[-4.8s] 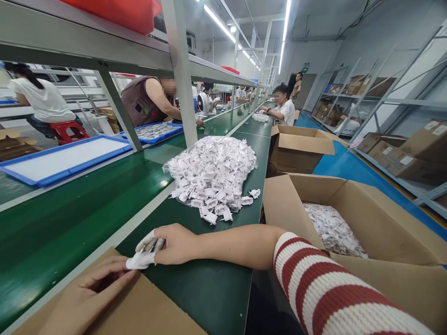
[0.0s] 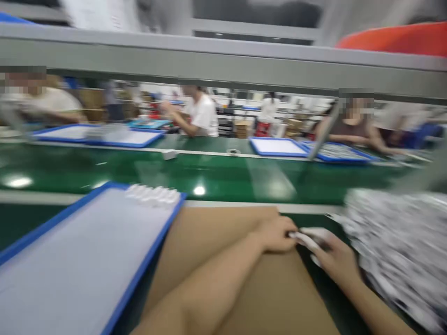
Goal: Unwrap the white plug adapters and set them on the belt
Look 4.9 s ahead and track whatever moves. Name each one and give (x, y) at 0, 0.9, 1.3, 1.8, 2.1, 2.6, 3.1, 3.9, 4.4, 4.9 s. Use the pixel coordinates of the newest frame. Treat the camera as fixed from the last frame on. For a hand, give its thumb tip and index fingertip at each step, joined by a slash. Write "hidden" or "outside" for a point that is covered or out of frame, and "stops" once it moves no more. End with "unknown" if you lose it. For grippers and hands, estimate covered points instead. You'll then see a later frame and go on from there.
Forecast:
white two-pin plug cap: (296, 236) (307, 220) (304, 219) (305, 219) (304, 218) (303, 218) (311, 215) (320, 215) stops
left hand: (303, 242)/(299, 240) (308, 225)/(305, 211) (308, 225)/(304, 218) (311, 225)/(302, 221) (309, 224)/(303, 218) (308, 223)/(300, 216) (300, 223)/(298, 209) (300, 223)/(298, 210) (303, 227)/(301, 213) (302, 227)/(301, 213)

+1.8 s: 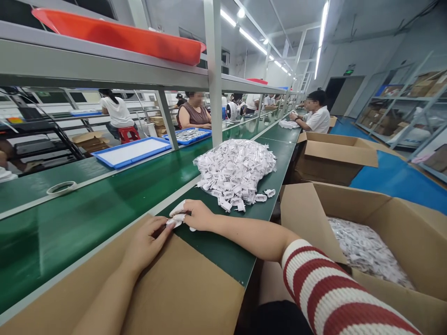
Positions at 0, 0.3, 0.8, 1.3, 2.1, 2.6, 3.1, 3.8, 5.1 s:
white two-pin plug cap: (174, 221) (173, 221) (173, 222) (181, 212) (185, 206) (190, 202) (190, 203) (189, 195) (188, 197)
left hand: (175, 224)/(175, 224) (174, 224)/(174, 221) (174, 224)/(172, 220) (172, 228)/(170, 215) (173, 228)/(171, 215) stops
right hand: (180, 218)/(172, 218) (177, 220)/(171, 218) (179, 218)/(172, 216) (185, 207)/(181, 205) (188, 202)/(183, 200) (195, 200)/(189, 198) (197, 200)/(191, 197) (193, 190)/(190, 187) (194, 198)/(190, 195)

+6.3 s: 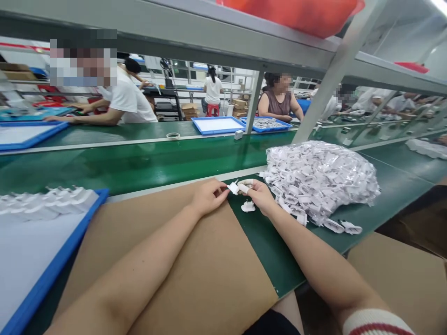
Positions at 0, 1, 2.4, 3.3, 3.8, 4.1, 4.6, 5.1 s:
white two-pin plug cap: (233, 188) (229, 194) (230, 190) (231, 181) (231, 178) (231, 180) (233, 176) (238, 178)
left hand: (227, 191)/(227, 189) (225, 196)/(226, 199) (227, 194)/(228, 196) (229, 189)/(227, 189) (231, 181)/(226, 183) (231, 183)/(226, 184) (228, 183)/(225, 184) (230, 184)/(225, 180)
right hand: (236, 186)/(237, 184) (232, 199)/(234, 194) (236, 192)/(234, 190) (232, 181)/(234, 180) (235, 180)/(236, 176) (235, 179)/(236, 176) (237, 176)/(239, 173) (243, 176)/(241, 174)

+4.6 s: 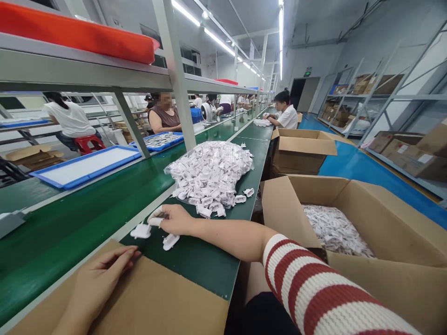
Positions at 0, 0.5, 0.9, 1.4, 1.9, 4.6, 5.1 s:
white two-pin plug cap: (141, 231) (148, 229) (151, 218) (163, 223) (150, 232) hidden hidden
open cardboard box of white parts: (335, 229) (335, 229) (335, 229) (335, 229) (335, 229) (369, 224) (361, 223)
left hand: (134, 246)/(136, 247) (136, 246)/(133, 243) (140, 245)/(139, 241) (140, 253)/(144, 245) (140, 251)/(139, 236) unknown
right hand: (146, 227)/(148, 221) (153, 222)/(150, 221) (161, 215)/(156, 213) (167, 218)/(165, 216) (152, 229)/(156, 224) (308, 208)/(303, 204) (341, 252)/(343, 247)

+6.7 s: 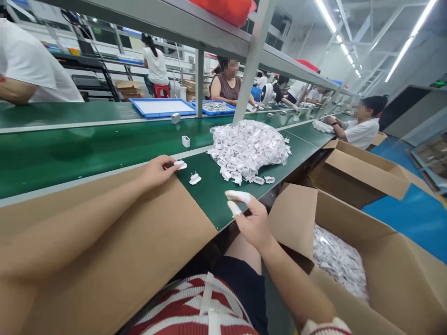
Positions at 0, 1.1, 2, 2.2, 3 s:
white two-pin plug cap: (180, 165) (192, 154) (176, 182) (170, 185) (127, 182)
white adapter housing: (186, 141) (166, 147) (168, 184) (164, 186) (128, 190)
left hand: (185, 164)/(179, 165) (174, 152)/(168, 147) (179, 188)/(177, 182) (178, 187)/(175, 190) (137, 187)/(135, 185)
right hand: (230, 202)/(226, 191) (194, 154)/(196, 152) (183, 183)/(171, 178) (183, 185)/(171, 180) (190, 190)/(192, 175)

